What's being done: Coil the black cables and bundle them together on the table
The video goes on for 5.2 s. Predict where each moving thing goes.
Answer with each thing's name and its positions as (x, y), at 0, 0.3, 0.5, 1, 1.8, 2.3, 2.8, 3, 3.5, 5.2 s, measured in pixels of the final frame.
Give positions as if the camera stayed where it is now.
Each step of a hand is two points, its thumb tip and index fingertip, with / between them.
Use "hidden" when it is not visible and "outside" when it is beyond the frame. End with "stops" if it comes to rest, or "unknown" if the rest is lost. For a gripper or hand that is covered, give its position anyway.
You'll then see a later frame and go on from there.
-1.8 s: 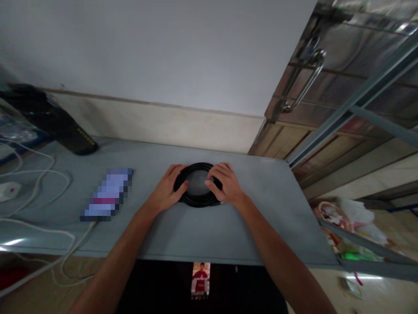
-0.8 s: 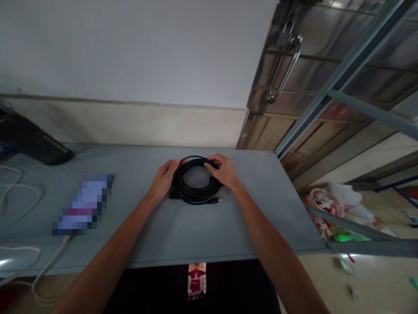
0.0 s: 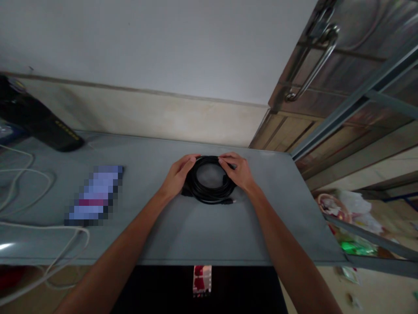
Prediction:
black cable: (210, 181) (212, 180) (212, 180) (212, 180) (212, 180) (212, 180) (212, 180) (212, 180) (211, 179) (255, 175)
left hand: (196, 157)/(201, 156) (171, 147)/(183, 151) (152, 144)/(159, 151) (139, 151)/(141, 164) (143, 149)/(141, 168) (144, 148)/(142, 168) (143, 148)/(142, 167) (144, 148)/(143, 167) (143, 148)/(143, 166) (147, 147)/(145, 165)
right hand: (220, 160)/(216, 162) (233, 150)/(228, 157) (243, 147)/(238, 160) (251, 146)/(250, 165) (250, 147)/(250, 165) (248, 147)/(250, 166) (248, 147)/(250, 166) (243, 148)/(247, 167) (196, 204)/(206, 191) (305, 161)/(295, 179)

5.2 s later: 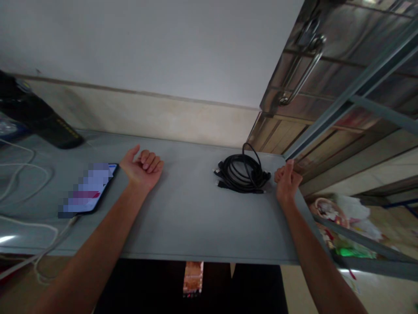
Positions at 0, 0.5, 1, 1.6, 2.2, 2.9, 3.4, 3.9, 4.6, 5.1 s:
black cable: hidden hidden hidden hidden (249, 162) (282, 142) outside (185, 160) (184, 149) (183, 142)
left hand: (141, 145)/(139, 162) (141, 146)/(138, 162) (142, 146)/(139, 161) (143, 145)/(139, 161) (144, 145)/(140, 161) (145, 146)/(141, 161) (155, 144)/(151, 161) (171, 153)/(175, 159) (170, 158)/(171, 161) (149, 144)/(163, 147)
right hand: (292, 161)/(284, 179) (290, 161)/(284, 180) (284, 163)/(280, 179) (232, 190)/(239, 181) (237, 182)/(244, 180) (308, 142)/(288, 161) (350, 28)/(303, 52) (150, 131)/(164, 136) unknown

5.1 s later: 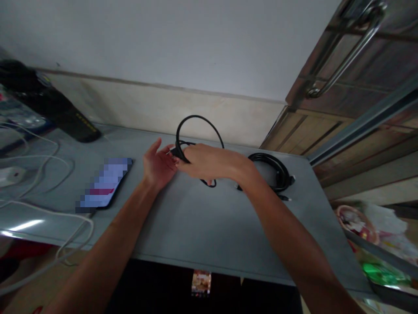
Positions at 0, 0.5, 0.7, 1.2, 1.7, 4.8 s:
black cable: (198, 140) (193, 173) (187, 162) (227, 118) (230, 114) (178, 165)
left hand: (161, 140)/(176, 143) (175, 145)/(179, 147) (172, 146)/(178, 143) (160, 148)/(169, 139) (156, 152)/(161, 140) (162, 152)/(165, 148)
right hand: (179, 166)/(187, 177) (176, 155)/(178, 160) (183, 131)/(186, 135) outside/(354, 23) unknown

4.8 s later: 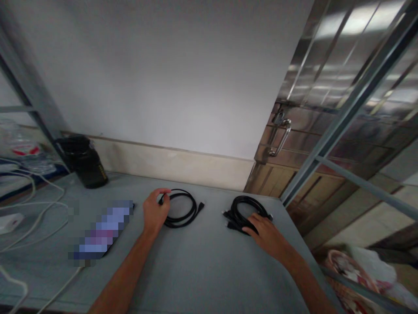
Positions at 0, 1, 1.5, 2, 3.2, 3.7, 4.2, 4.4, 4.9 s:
black cable: hidden (299, 141) (222, 182) (212, 194) (228, 183) (216, 184) (198, 192) stops
left hand: (168, 196)/(171, 193) (197, 208)/(195, 202) (198, 205)/(200, 202) (174, 187)/(179, 189) (151, 190)/(157, 190) (160, 187)/(168, 188) (184, 188)/(184, 189) (193, 198)/(187, 187) (187, 191)/(189, 189)
right hand: (246, 229)/(245, 224) (392, 127)/(363, 148) (236, 183)/(226, 184) (243, 195)/(236, 195) (302, 198)/(294, 195) (268, 193)/(260, 185) (205, 226)/(196, 211) (202, 229)/(194, 215) (201, 227)/(195, 218)

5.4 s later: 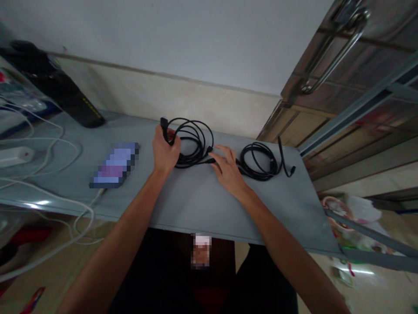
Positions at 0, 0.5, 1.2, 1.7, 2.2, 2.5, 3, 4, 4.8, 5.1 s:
black cable: (278, 159) (278, 159) (278, 159) (278, 155) (313, 112) outside (265, 47) (291, 88) (185, 134) (187, 139)
left hand: (180, 136)/(173, 131) (178, 139)/(170, 123) (208, 155)/(210, 148) (208, 152)/(209, 149) (209, 157)/(209, 152) (217, 171)/(214, 155) (202, 146)/(211, 140) (161, 127)/(160, 119) (171, 129)/(181, 129) (180, 132)/(180, 136)
right hand: (213, 164)/(205, 155) (210, 166)/(203, 159) (216, 162)/(208, 159) (264, 171)/(274, 161) (366, 98)/(333, 123) unknown

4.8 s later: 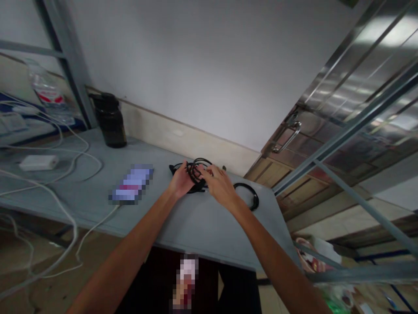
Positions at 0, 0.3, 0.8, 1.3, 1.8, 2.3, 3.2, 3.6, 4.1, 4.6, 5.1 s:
black cable: (201, 167) (199, 171) (205, 167) (203, 164) (193, 170) hidden hidden hidden hidden hidden hidden
black cable: (246, 196) (246, 196) (246, 196) (246, 196) (246, 196) (246, 196) (246, 196) (243, 192) (239, 187) (231, 188) (292, 154)
right hand: (207, 177)/(198, 170) (197, 182)/(193, 175) (204, 185)/(200, 182) (209, 183)/(205, 179) (195, 192)/(203, 175) (200, 186)/(204, 176) (214, 178)/(211, 177) (234, 199)/(239, 193) (238, 191)/(239, 195) (257, 171)/(252, 177) outside

